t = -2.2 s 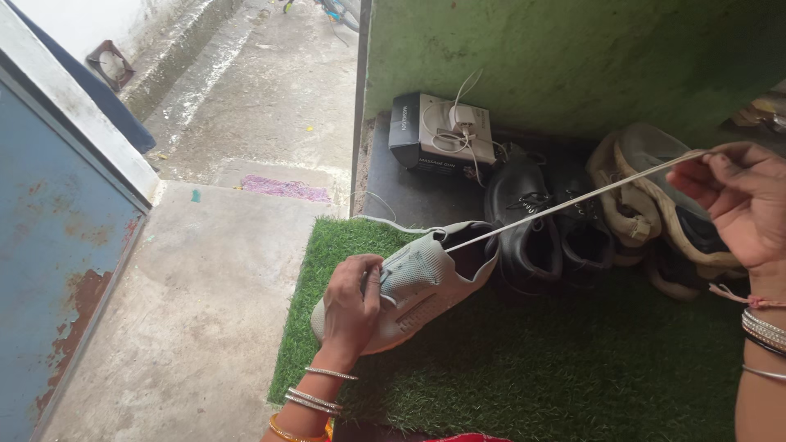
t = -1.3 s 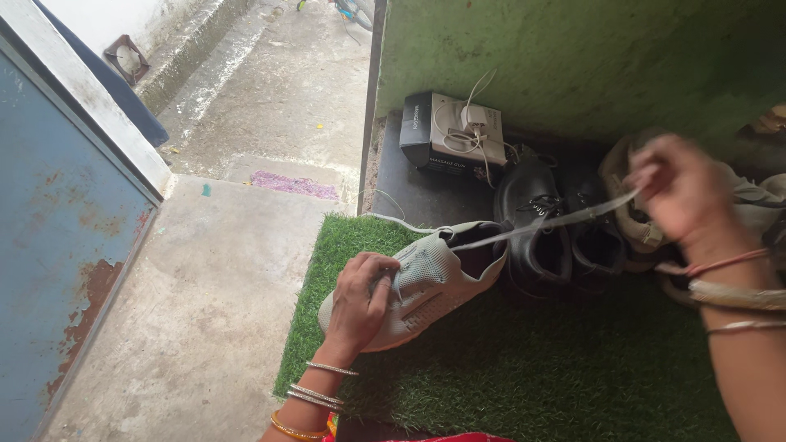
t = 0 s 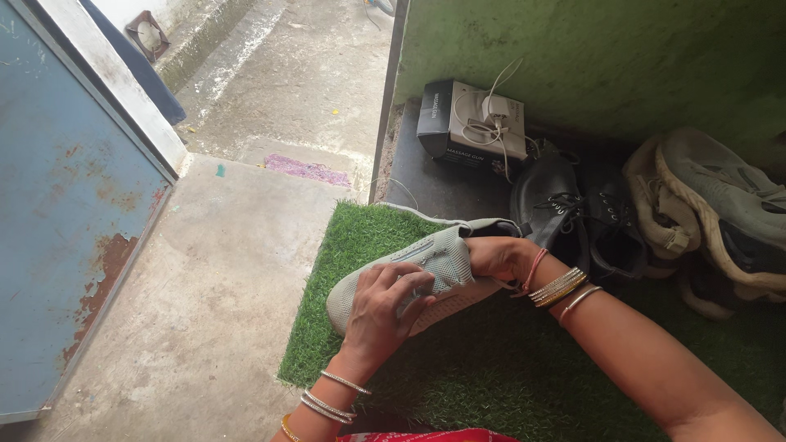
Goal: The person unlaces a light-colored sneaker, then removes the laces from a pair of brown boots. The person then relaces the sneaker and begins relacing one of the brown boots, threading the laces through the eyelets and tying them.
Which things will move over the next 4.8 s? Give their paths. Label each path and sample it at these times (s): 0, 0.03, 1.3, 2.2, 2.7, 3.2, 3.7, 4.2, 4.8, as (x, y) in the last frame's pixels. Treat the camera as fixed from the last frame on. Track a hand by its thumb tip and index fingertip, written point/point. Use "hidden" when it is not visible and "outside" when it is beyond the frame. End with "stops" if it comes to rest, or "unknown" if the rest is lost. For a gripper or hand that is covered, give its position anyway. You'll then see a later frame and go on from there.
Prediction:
light grey shoelace: (421, 216) (421, 216) (385, 273) (365, 259) (362, 261) (406, 279) (357, 245) (357, 242) (362, 239)
left hand: (432, 299)/(426, 279) (432, 299)/(426, 280) (326, 269)/(326, 262) (421, 286)/(423, 277) (422, 277)/(424, 270) (401, 250)/(404, 246) (414, 253)/(422, 244) (430, 251)/(427, 234) (437, 251)/(432, 239)
right hand: (445, 276)/(433, 269) (445, 276)/(433, 269) (468, 270)/(468, 268) (460, 265)/(471, 258) (457, 261)/(467, 259) (444, 260)/(441, 249) (449, 255)/(438, 243) (454, 264)/(439, 248) (453, 259)/(440, 252)

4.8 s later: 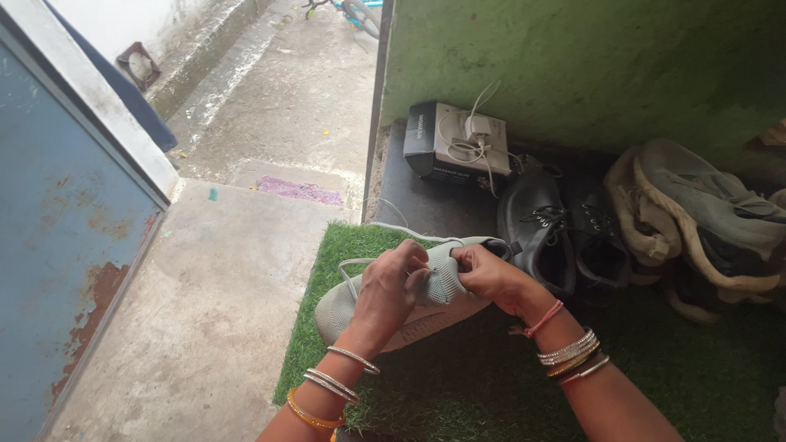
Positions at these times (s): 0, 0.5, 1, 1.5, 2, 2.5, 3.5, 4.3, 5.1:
light grey knit sneaker: (418, 295) (414, 293) (418, 296) (421, 298) (420, 301) (422, 293) (421, 296) (414, 303) (441, 304)
light grey shoelace: (351, 264) (475, 249) (561, 234) (506, 252) (449, 275) (417, 240) (426, 245) (411, 295) (431, 326)
left hand: (424, 272)/(419, 260) (378, 259)/(376, 251) (379, 258)/(378, 260) (429, 266)/(431, 241) (434, 279)/(436, 260) (428, 294)/(420, 287) (443, 323)/(440, 310) (345, 273)/(334, 268) (402, 263)/(397, 257)
right hand: (441, 279)/(429, 273) (507, 243)/(501, 241) (670, 214)/(664, 216) (566, 220)/(575, 229) (455, 278)/(454, 279) (445, 295)/(436, 286) (454, 310)/(438, 300) (446, 293)/(436, 285) (538, 232)/(519, 230)

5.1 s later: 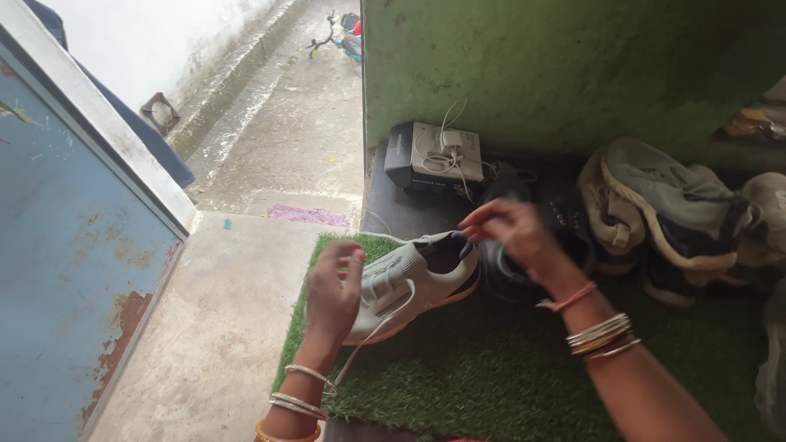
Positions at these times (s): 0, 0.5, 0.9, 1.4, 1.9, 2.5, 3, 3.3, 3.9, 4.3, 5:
light grey knit sneaker: (399, 287) (393, 285) (393, 295) (416, 310) (421, 313) (420, 315) stops
light grey shoelace: (391, 307) (395, 290) (407, 280) (513, 216) (532, 235) (486, 278) (411, 312) stops
left hand: (361, 252)/(360, 249) (367, 294)/(368, 282) (346, 296)/(334, 279) (368, 333)/(346, 331) (370, 340)/(351, 328) (369, 318)/(371, 310) (368, 325)/(369, 317) (368, 326)/(369, 318) (372, 328)/(371, 321) stops
right hand: (486, 221)/(470, 220) (418, 277)/(414, 269) (440, 261)/(439, 255) (560, 145)/(562, 147) (562, 151)/(558, 155) (460, 215)/(450, 215) (438, 268)/(430, 260) (439, 274)/(428, 268) (431, 291)/(423, 284) (419, 282)/(409, 283) (420, 288)/(418, 277)

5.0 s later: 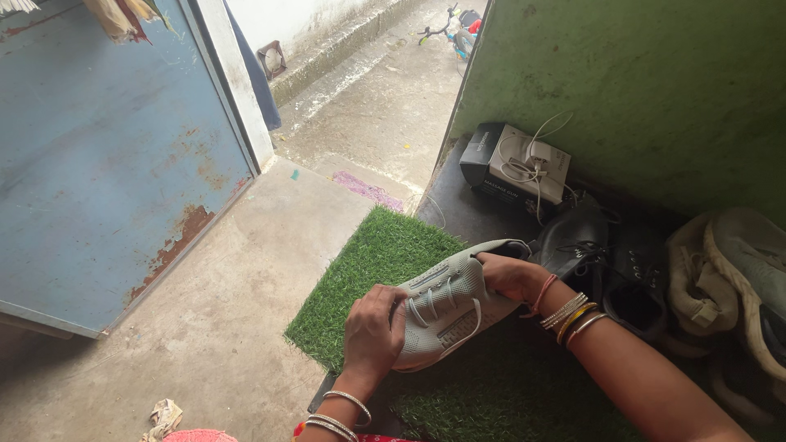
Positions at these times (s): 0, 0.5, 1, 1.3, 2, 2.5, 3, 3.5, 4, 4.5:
right hand: (456, 282)/(457, 273) (455, 291)/(450, 293) (458, 293)/(451, 293) (455, 290)/(449, 289) (451, 291)/(447, 291) (449, 286)/(440, 289) (443, 285)/(435, 288) (442, 285)/(434, 290) (444, 285)/(436, 290) (448, 288)/(439, 294)

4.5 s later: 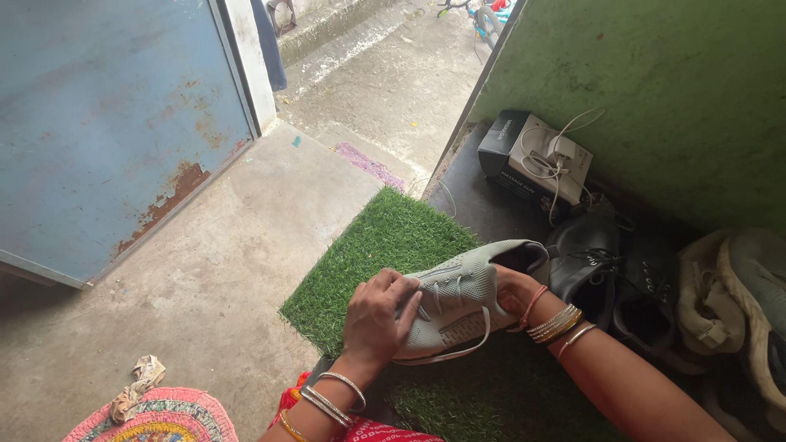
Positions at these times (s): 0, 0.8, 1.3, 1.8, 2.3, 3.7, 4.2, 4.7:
light grey shoelace: (440, 296) (417, 281) (263, 261) (309, 293) (359, 282) (360, 288) (360, 287) (397, 280)
left hand: (419, 294)/(414, 286) (393, 260)/(394, 264) (13, 233)/(1, 237) (130, 165)/(150, 172) (442, 317)/(438, 314) (457, 327)/(447, 325) (459, 337)/(451, 332) (441, 330)/(429, 307)
right hand: (451, 279)/(441, 284) (446, 272)/(434, 279) (505, 251)/(480, 271) (466, 300)/(460, 274) (469, 292)/(458, 278) (503, 292)/(479, 283) (467, 310)/(459, 312) (519, 258)/(513, 260)

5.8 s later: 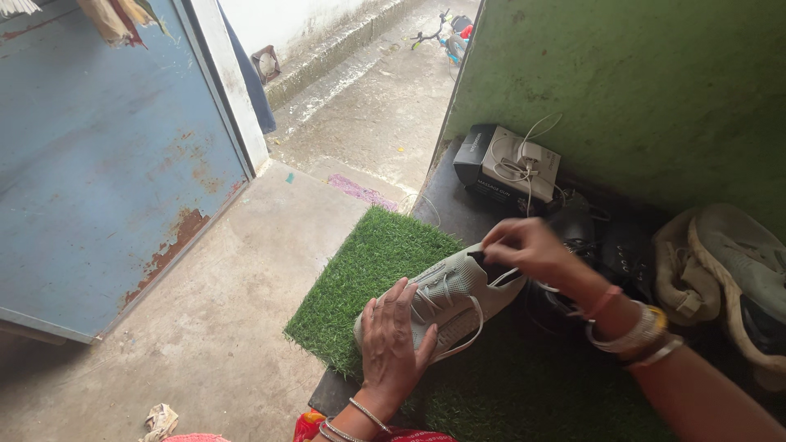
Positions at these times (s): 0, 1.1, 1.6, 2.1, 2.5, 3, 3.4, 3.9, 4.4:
light grey shoelace: (497, 280) (445, 292) (448, 295) (440, 287) (385, 265) (302, 255) (336, 272) (398, 287) (397, 286)
left hand: (435, 327)/(409, 283) (436, 298)/(425, 282) (436, 301)/(425, 286) (433, 278)/(429, 278) (322, 248)/(322, 246) (82, 197)/(85, 205) (237, 200)/(237, 197) (457, 309)/(452, 306) (465, 304)/(454, 307)
right hand: (487, 251)/(483, 249) (444, 279)/(436, 279) (450, 283)/(440, 283) (447, 279)/(441, 278) (479, 262)/(467, 264) (467, 288)/(458, 279) (468, 286)/(460, 275) (470, 283)/(460, 275) (478, 279)/(470, 287)

